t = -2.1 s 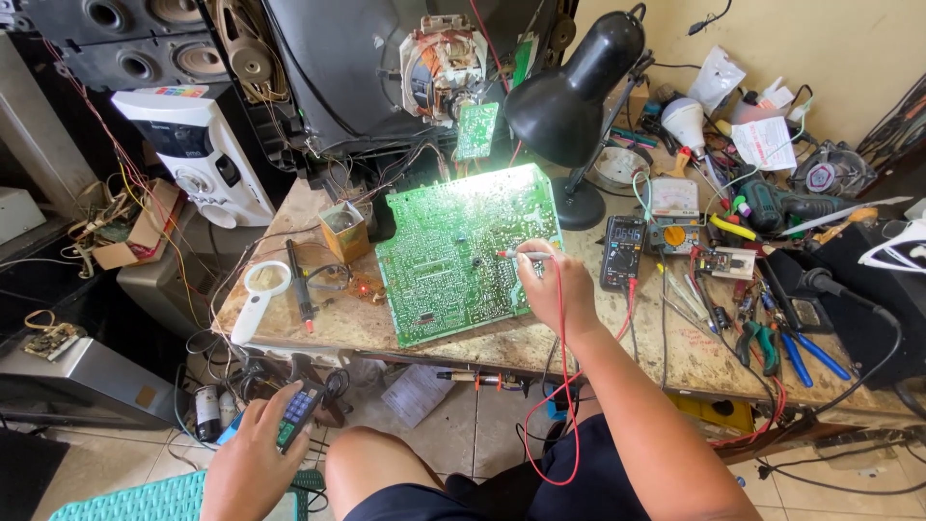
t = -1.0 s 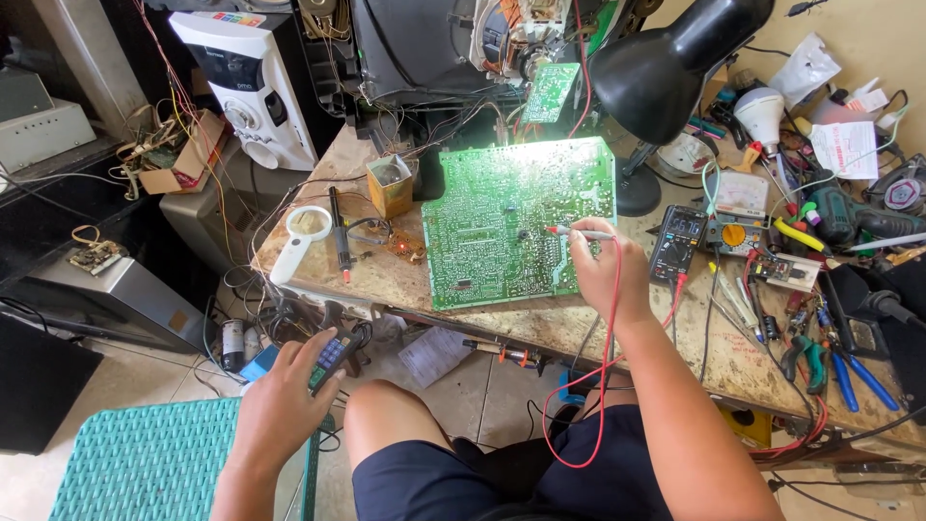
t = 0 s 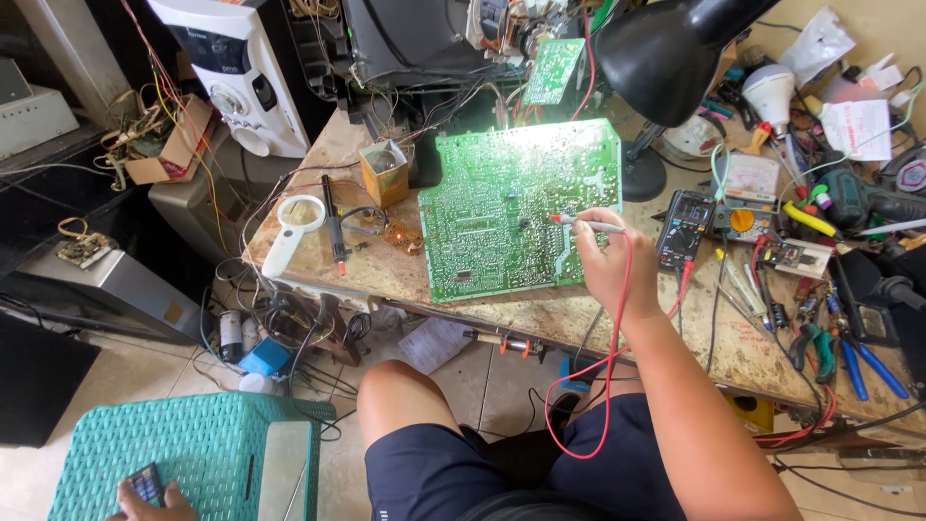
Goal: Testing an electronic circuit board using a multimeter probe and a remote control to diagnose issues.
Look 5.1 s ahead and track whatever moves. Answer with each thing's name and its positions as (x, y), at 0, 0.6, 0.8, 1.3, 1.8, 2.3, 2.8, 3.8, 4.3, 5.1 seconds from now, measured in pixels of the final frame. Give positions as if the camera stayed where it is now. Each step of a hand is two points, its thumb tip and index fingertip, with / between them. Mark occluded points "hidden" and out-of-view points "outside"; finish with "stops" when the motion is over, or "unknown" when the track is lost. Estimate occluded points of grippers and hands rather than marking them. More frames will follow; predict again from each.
red and grey multimeter probe: (584, 223) (585, 272) (639, 296) (685, 299) (677, 303) (679, 307) (678, 307) (676, 304) (612, 305) (573, 287)
right hand: (580, 224)/(574, 227) (589, 279)/(585, 266) (639, 305)/(639, 289) (683, 303)/(683, 292) (673, 309)/(672, 296) (674, 311)/(672, 296) (674, 312)/(672, 299) (669, 308)/(671, 295) (616, 314)/(614, 304) (572, 291)/(573, 283)

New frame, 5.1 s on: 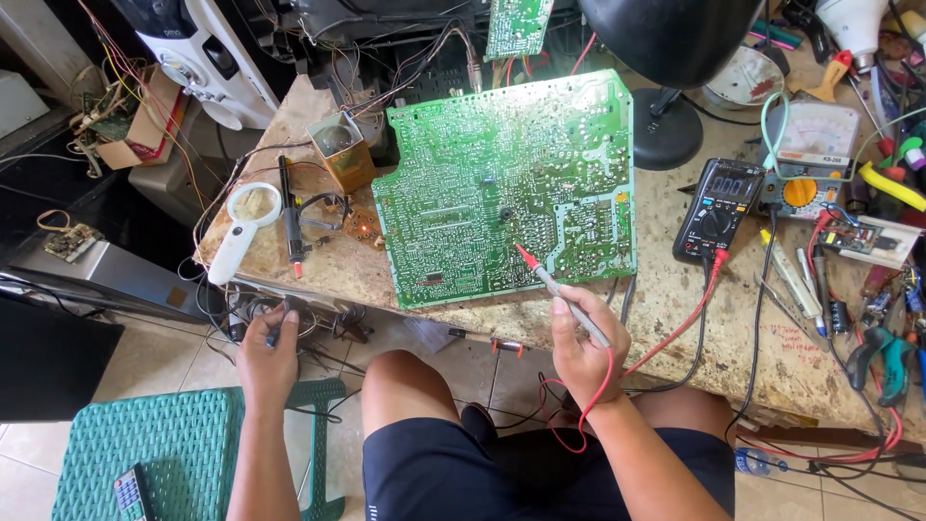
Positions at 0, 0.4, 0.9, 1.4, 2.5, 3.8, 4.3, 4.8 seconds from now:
red and grey multimeter probe: (558, 292) (554, 289) (558, 288) (561, 272) (559, 266) (667, 297) stops
black power cord with plug: (273, 333) (272, 332) (273, 330) (276, 330) (276, 330) (164, 353) (47, 419) (111, 406)
left hand: (293, 316)/(292, 316) (292, 317)/(288, 317) (292, 315)/(288, 316) (292, 316)/(292, 317) (293, 316)/(292, 319) (150, 366)/(157, 370) (89, 393)/(32, 409) (305, 261)/(306, 244)
right hand: (557, 298)/(559, 288) (558, 309)/(554, 293) (562, 307)/(556, 291) (563, 292)/(562, 271) (562, 280)/(559, 264) (648, 308)/(648, 293) (639, 347)/(633, 329) (320, 272)/(329, 255)

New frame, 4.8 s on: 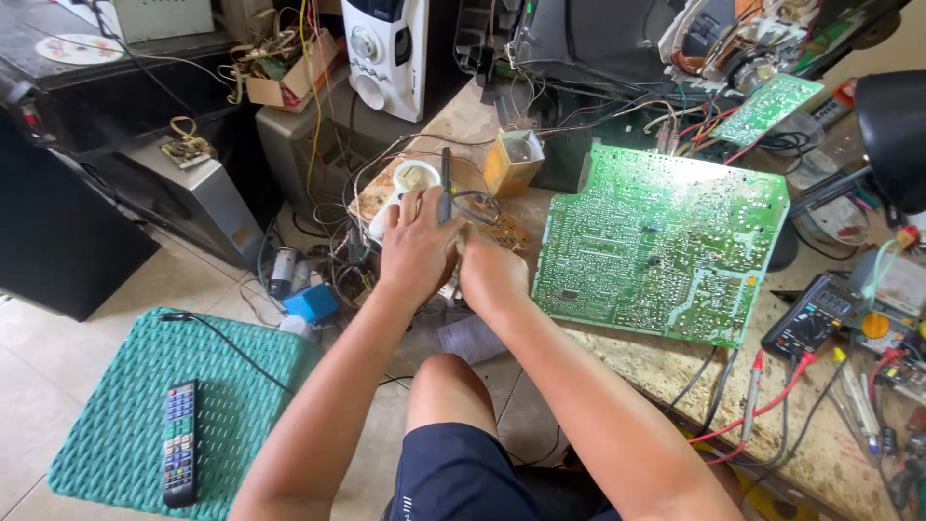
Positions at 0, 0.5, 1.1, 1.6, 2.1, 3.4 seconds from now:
left hand: (452, 243)/(457, 229) (441, 241)/(452, 236) (461, 243)/(465, 246) (607, 385)/(605, 367) (818, 471)/(839, 460) (808, 463)/(826, 412)
right hand: (463, 257)/(468, 246) (478, 261)/(477, 257) (608, 353)/(600, 349) (776, 414)/(772, 401) (827, 454)/(829, 446) outside

